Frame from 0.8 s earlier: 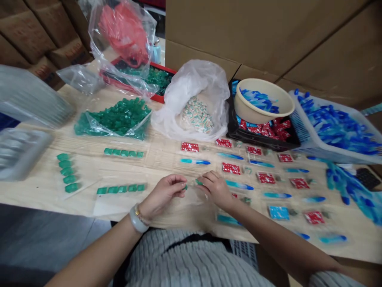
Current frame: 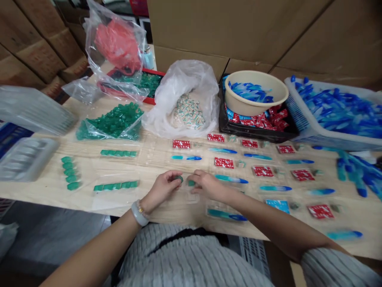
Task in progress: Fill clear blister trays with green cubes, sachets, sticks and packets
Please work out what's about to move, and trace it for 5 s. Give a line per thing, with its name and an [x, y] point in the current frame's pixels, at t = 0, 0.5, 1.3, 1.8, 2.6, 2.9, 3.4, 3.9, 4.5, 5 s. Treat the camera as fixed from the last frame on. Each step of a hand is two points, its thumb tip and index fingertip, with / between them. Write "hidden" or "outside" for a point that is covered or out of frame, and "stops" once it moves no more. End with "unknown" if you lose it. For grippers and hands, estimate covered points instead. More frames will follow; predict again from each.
green cube: [180, 179] [176, 186] [162, 190] [162, 190] [162, 190] [162, 190] [162, 190] [162, 190] [162, 190] hidden
green cube: [191, 183] [187, 182] [171, 190] [171, 190] [171, 190] [171, 190] [171, 190] [171, 190] [171, 190] hidden
green cube: hidden hidden hidden hidden [143, 157] [137, 159] [133, 158] [140, 160] [144, 161] [144, 161]
green cube: hidden hidden hidden hidden [143, 149] [146, 160] [142, 162] [145, 146] [146, 156] [144, 155]
left hand: [184, 180]/[184, 174] [175, 185]/[178, 178] [120, 113]/[124, 111] [131, 116]/[132, 115] [142, 150]/[145, 154] [133, 159]/[136, 154] [126, 157]/[129, 153] [135, 153]/[137, 150] [138, 165]/[142, 158] [130, 105]/[131, 106]
right hand: [193, 188]/[189, 180] [187, 185]/[187, 182] [132, 106]/[128, 108] [141, 115]/[140, 115] [142, 150]/[144, 147] [148, 163]/[144, 162] [141, 165]/[139, 164] [143, 146]/[141, 145] [148, 157]/[141, 155] [130, 102]/[128, 105]

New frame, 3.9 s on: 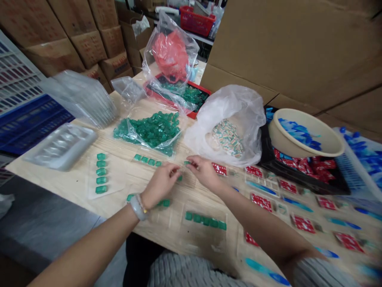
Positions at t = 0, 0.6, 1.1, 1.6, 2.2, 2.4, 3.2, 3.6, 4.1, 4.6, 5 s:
green cube: [187, 163] [182, 172] stops
green cube: hidden hidden hidden hidden [184, 164] [183, 167] [181, 177] [180, 179] [182, 171] [183, 164] [183, 164]
green cube: hidden hidden hidden [184, 114] [192, 161] [190, 164] [183, 165] [181, 166] [186, 167] [185, 162] [184, 158]
left hand: [181, 171]/[181, 167] [178, 183]/[182, 175] [174, 114]/[174, 114] [174, 112]/[174, 113] [193, 166]/[194, 158] [190, 168]/[192, 164] [176, 179]/[184, 173] [177, 179]/[184, 173] [188, 171]/[186, 167] [185, 180]/[188, 175] [184, 180]/[188, 176]
right hand: [187, 163]/[184, 161] [186, 175]/[179, 170] [175, 112]/[172, 113] [180, 122]/[177, 116] [195, 160]/[196, 164] [193, 163]/[194, 170] [176, 163]/[185, 164] [183, 167]/[180, 166] [189, 170]/[186, 166] [184, 154]/[183, 157] [186, 159]/[180, 160]

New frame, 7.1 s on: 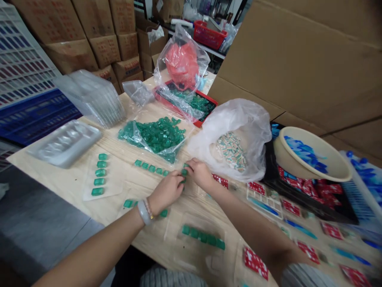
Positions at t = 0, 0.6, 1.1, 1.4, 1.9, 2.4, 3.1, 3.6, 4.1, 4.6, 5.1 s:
green cube: hidden [178, 121] [185, 123] [192, 132] [192, 152] [192, 161] [190, 170] [189, 179] [190, 181] [186, 159] hidden
left hand: [183, 183]/[188, 183] [173, 120]/[176, 119] [180, 117]/[183, 118] [192, 134]/[191, 133] [190, 153]/[190, 153] [191, 160]/[191, 164] [192, 169]/[189, 169] [188, 183]/[189, 187] [191, 183]/[192, 187] [186, 193]/[189, 189] [170, 219]/[176, 202]
right hand: [187, 168]/[185, 167] [185, 122]/[180, 122] [184, 123]/[182, 122] [194, 134]/[196, 132] [195, 155]/[195, 152] [191, 163]/[194, 163] [192, 175]/[193, 172] [197, 175]/[194, 176] [194, 183]/[193, 181] [186, 161]/[186, 159] [187, 163]/[188, 159]

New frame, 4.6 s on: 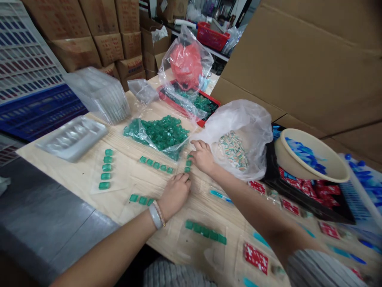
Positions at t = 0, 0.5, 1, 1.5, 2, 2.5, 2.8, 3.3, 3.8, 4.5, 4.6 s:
clear blister tray of green cubes: [206, 233] [206, 233] [203, 230] [210, 248] [225, 228] [238, 210] [240, 205] stops
clear blister tray of green cubes: [147, 202] [147, 202] [151, 228] [167, 195] [209, 204] [219, 209] [284, 215] [273, 196] [273, 201] stops
clear blister tray of green cubes: [188, 166] [188, 171] [189, 168] [189, 168] [189, 168] [189, 168] [189, 168] [189, 168] [189, 168] [189, 182] [190, 183]
clear blister tray of green cubes: [156, 165] [156, 165] [156, 165] [156, 165] [156, 165] [156, 165] [156, 165] [156, 165] [156, 165] [157, 204] [153, 215]
left hand: [190, 190]/[193, 186] [176, 214]/[182, 197] [150, 255]/[167, 238] [172, 219]/[175, 199] [228, 205]/[221, 186] [237, 212]/[233, 195] [300, 210]/[287, 196] [268, 191]/[263, 187] [270, 198]/[266, 189] [158, 255]/[164, 230] [151, 249]/[163, 233]
right hand: [190, 159]/[190, 157] [191, 161]/[191, 157] [206, 272]/[203, 233] outside/[221, 276] [246, 190]/[243, 179] [247, 220]/[243, 196] [312, 214]/[302, 214] [298, 207]/[293, 201] [300, 215]/[292, 212] [189, 220]/[192, 205] [191, 215]/[187, 205]

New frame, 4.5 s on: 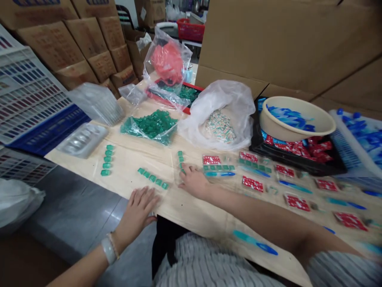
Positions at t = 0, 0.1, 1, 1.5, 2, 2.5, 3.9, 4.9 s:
clear blister tray of green cubes: [181, 163] [182, 163] [273, 201] [272, 232] [259, 230] stops
clear blister tray of green cubes: [153, 179] [150, 188] [182, 190] [190, 192] [190, 192] [174, 220] [263, 193] [263, 193]
clear blister tray of green cubes: [107, 160] [107, 160] [107, 160] [107, 160] [107, 160] [107, 160] [181, 173] [263, 172]
left hand: [157, 215]/[160, 197] [150, 211]/[159, 199] [189, 228]/[193, 199] [290, 243]/[280, 228] [268, 224]/[272, 217] [172, 224]/[183, 214] [202, 179]/[198, 169] [264, 166]/[258, 158]
right hand: [180, 188]/[183, 177] [181, 184]/[178, 177] [309, 216]/[303, 208] [318, 256]/[318, 242] [287, 258]/[295, 255] [215, 229]/[210, 202] [266, 182]/[257, 172] [290, 173]/[288, 168]

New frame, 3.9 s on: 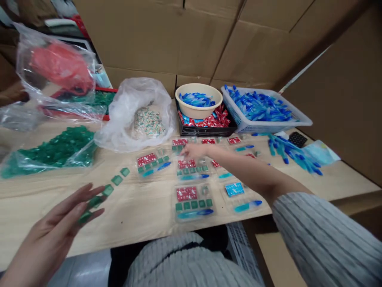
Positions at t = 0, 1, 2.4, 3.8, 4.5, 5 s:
clear blister tray of green cubes: [106, 192] [189, 153] [247, 199] [245, 197] [193, 209] [190, 185]
blister tray with blue sachet and stick: [241, 196] [241, 196] [243, 193] [244, 192] [193, 205] [189, 182]
left hand: [91, 198]/[97, 186] [178, 150]/[176, 144] [238, 200]/[234, 193] [247, 197]/[233, 180] [186, 199]/[183, 191] [184, 173]/[181, 168]
right hand: [185, 162]/[180, 156] [200, 146]/[201, 142] [264, 189]/[261, 185] [261, 182]/[260, 178] [210, 198]/[208, 188] [200, 171]/[200, 166]

